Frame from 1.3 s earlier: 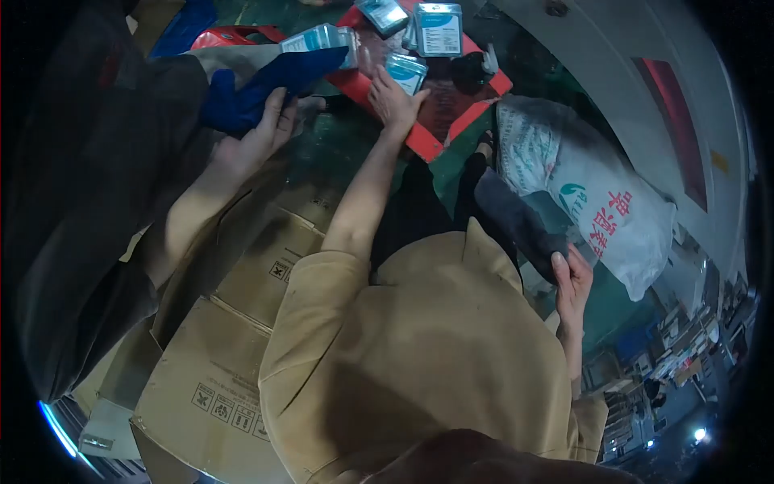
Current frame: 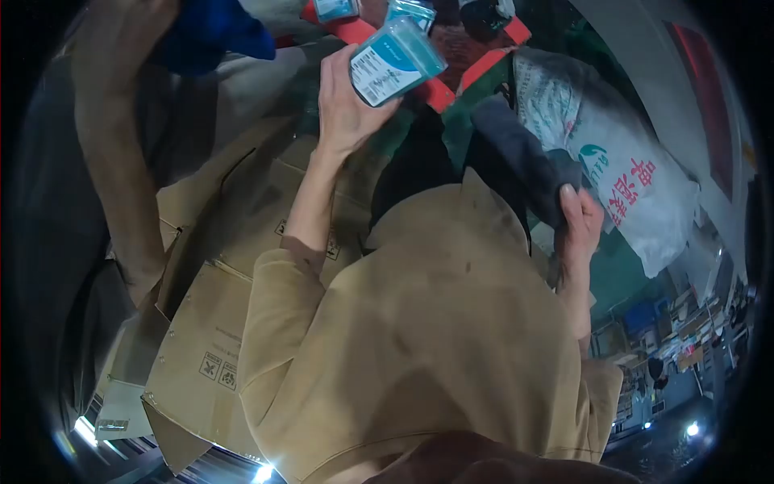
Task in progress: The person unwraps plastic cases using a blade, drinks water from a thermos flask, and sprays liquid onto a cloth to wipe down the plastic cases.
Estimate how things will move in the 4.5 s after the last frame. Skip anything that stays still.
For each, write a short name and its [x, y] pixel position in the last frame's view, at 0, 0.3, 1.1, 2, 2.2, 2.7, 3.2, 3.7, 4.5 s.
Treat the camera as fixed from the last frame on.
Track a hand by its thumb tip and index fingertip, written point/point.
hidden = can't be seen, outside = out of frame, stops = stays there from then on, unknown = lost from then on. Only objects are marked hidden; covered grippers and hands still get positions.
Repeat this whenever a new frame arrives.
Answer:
clear plastic case with teal and white label: [397, 63] [491, 113] [530, 132] [507, 131] [513, 127] [468, 124] [406, 17] [403, 25] [403, 25]
dark grey cloth: [527, 160] [549, 202] [533, 196] [586, 211] [520, 197] [567, 165] [528, 181] [509, 146] [443, 60]
left hand: [393, 94]/[358, 44] [481, 157]/[471, 96] [506, 173]/[509, 131] [504, 183]/[489, 117] [501, 172]/[488, 116] [474, 171]/[441, 111] [425, 41]/[372, 18] [340, 54]/[325, 52] [427, 77]/[416, 63]
right hand: [564, 188]/[550, 178] [557, 220]/[557, 194] [510, 225]/[514, 197] [602, 218]/[593, 219] [499, 226]/[506, 199] [597, 183]/[597, 186] [554, 192]/[556, 189] [540, 184]/[544, 188] [513, 139]/[518, 126]

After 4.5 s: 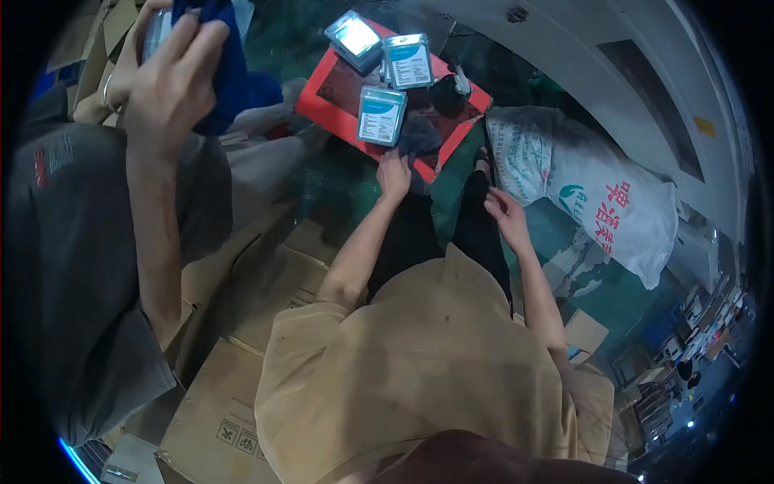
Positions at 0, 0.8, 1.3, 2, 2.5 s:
left hand: [407, 160]/[396, 148] [537, 253]/[545, 232] [593, 293]/[595, 282] [648, 343]/[645, 342] [670, 350]/[669, 352]
right hand: [488, 202]/[491, 189] [528, 325]/[524, 324] [544, 334]/[538, 332] [593, 338]/[591, 335] [644, 351]/[643, 351]

